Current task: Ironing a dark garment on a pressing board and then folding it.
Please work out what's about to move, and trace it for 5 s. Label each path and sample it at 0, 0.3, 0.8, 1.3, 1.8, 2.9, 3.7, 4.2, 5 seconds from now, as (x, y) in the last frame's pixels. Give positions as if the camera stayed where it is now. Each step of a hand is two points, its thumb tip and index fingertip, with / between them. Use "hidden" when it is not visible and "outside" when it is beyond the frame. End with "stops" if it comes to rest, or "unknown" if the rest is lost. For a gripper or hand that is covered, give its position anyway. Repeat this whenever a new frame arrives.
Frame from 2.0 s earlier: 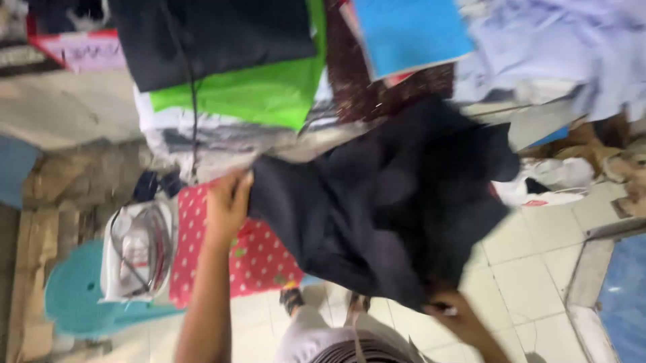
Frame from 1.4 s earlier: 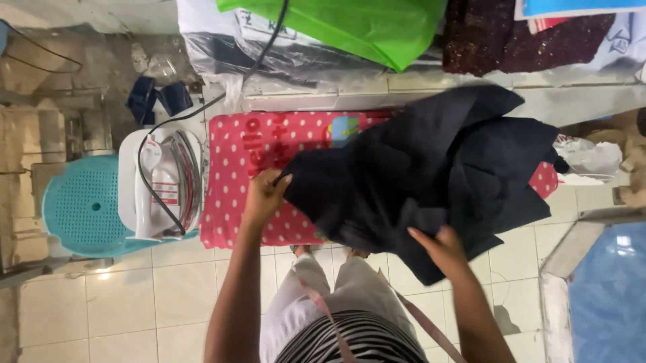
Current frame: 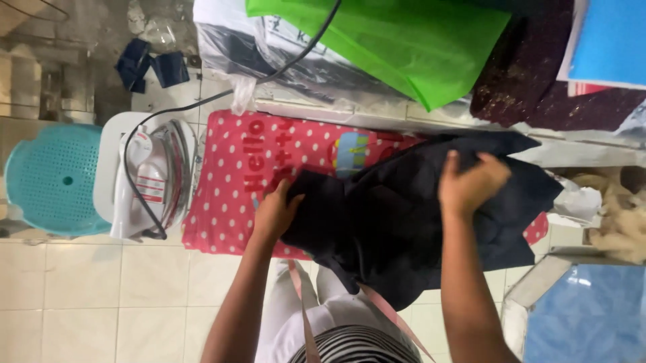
dark navy garment: (414, 214) (415, 211) (419, 217) (419, 209) (423, 205) (411, 199) (420, 206) stops
left hand: (304, 196)/(292, 189) (295, 180)/(289, 184) (293, 175)/(272, 180) (257, 193)/(243, 190) (330, 241)/(306, 254) (299, 226)/(293, 232) (267, 208)/(251, 197) (320, 254)/(314, 242) (283, 229)/(284, 235)
right hand: (452, 155)/(479, 154) (506, 193)/(511, 196) (400, 179)/(402, 172) (324, 163)/(329, 156) (324, 159)/(330, 156) (311, 194)/(310, 178) (298, 240)/(296, 206) (297, 216)/(296, 178) (320, 273)/(327, 271)

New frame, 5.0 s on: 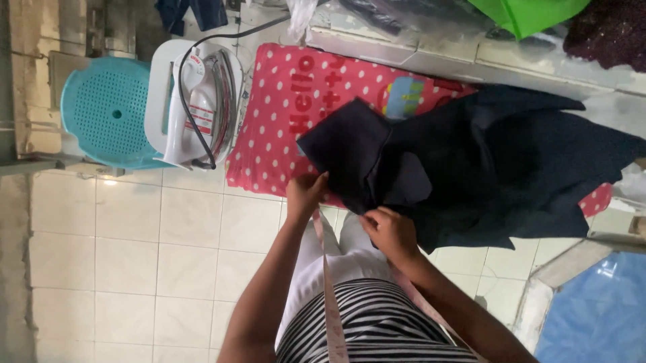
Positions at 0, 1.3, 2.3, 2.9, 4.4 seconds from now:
dark navy garment: (464, 166) (469, 166) (471, 167) (471, 167) (488, 167)
white corded clothes iron: (202, 109) (202, 109) (202, 109) (226, 157) (342, 157)
left hand: (324, 173)/(324, 180) (359, 170)/(373, 140) (255, 115)/(224, 91) (220, 135)/(218, 156) (364, 163)/(336, 176)
right hand: (359, 220)/(365, 219) (359, 227)/(359, 230) (326, 169)/(343, 139) (329, 169)/(338, 139) (424, 128)/(427, 100)

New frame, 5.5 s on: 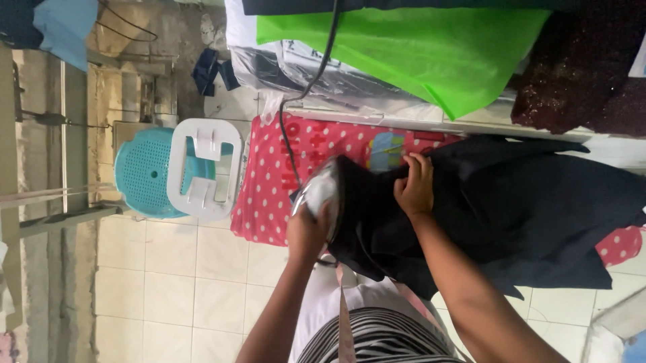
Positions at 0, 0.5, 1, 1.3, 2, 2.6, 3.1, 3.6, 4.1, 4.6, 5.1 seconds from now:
white corded clothes iron: (318, 205) (322, 222) (319, 239) (311, 210) (342, 198) (312, 203) (300, 207) (308, 243) (329, 223) (334, 193) (323, 204)
left hand: (326, 205)/(312, 212) (329, 222)/(327, 235) (326, 246)/(318, 261) (313, 201)/(310, 216) (369, 195)/(348, 203) (318, 200)/(307, 212) (306, 206)/(297, 218) (324, 256)/(304, 259) (352, 224)/(333, 230) (363, 191)/(342, 195) (348, 195)/(330, 200)
right hand: (408, 179)/(404, 156) (408, 180)/(404, 158) (408, 181)/(404, 158) (408, 182)/(404, 158) (407, 180)/(405, 157) (388, 183)/(385, 164) (334, 188)/(341, 161) (348, 178)/(346, 157) (407, 222)/(411, 197) (391, 251)/(398, 224) (389, 239)/(403, 219)

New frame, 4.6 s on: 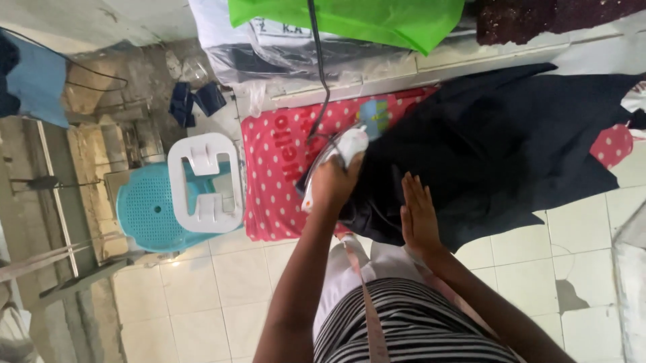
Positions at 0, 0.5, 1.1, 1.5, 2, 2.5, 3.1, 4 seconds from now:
dark navy garment: (469, 156) (469, 156) (469, 156) (469, 156) (469, 156) (469, 156) (469, 156) (471, 171)
white corded clothes iron: (335, 166) (327, 180) (338, 212) (323, 186) (302, 208) (283, 222) (209, 187) (219, 194)
left hand: (361, 156)/(342, 168) (348, 165)/(333, 177) (356, 209)/(342, 222) (346, 179)/(327, 187) (312, 207)/(304, 223) (292, 215)/(280, 229) (198, 177)/(200, 195) (366, 225)/(362, 219)
right hand: (403, 206)/(403, 179) (398, 198)/(406, 175) (394, 201)/(405, 178) (395, 198)/(406, 176) (335, 170)/(345, 144) (334, 169)/(343, 144) (307, 194)/(313, 166) (430, 248)/(442, 247)

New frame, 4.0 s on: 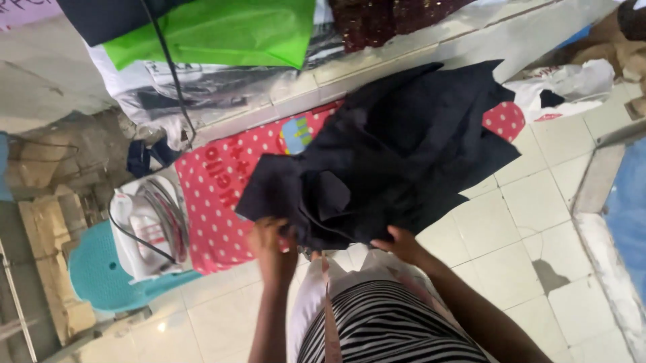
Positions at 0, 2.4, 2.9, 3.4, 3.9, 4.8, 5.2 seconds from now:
dark navy garment: (384, 161) outside (361, 176) (317, 168) (326, 173) (326, 159) (326, 154)
white corded clothes iron: (149, 227) (149, 227) (149, 227) (149, 227) (149, 227) (235, 275) (239, 262)
left hand: (293, 229)/(285, 223) (605, 265)/(588, 266) (247, 252)/(250, 248) (237, 258)/(243, 260) (142, 229)/(114, 242) (232, 279)/(233, 296) (247, 262)/(238, 282)

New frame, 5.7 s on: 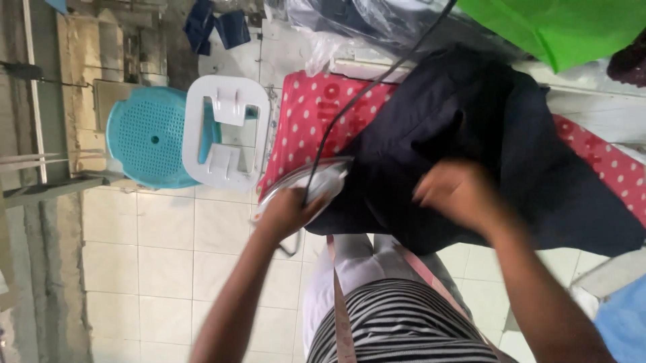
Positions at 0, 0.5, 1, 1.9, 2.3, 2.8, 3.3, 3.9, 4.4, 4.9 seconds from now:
white corded clothes iron: (305, 194) (326, 175) (326, 178) (341, 165) (319, 185) (345, 168) (311, 192) (317, 192) (371, 142) (363, 145)
left hand: (326, 195)/(303, 207) (352, 176)/(330, 193) (350, 176)/(327, 190) (375, 160)/(353, 174) (349, 184)/(327, 197) (381, 166)/(355, 176) (337, 193)/(317, 206) (343, 192)/(323, 203) (421, 135)/(392, 144) (406, 141)/(378, 152)
right hand: (422, 191)/(423, 192) (387, 234)/(387, 217) (385, 245)/(388, 245) (399, 223)/(396, 216) (401, 170)/(393, 153) (410, 189)/(403, 174) (391, 170)/(386, 151) (386, 150)/(388, 124) (407, 231)/(414, 203) (404, 222)/(407, 197)

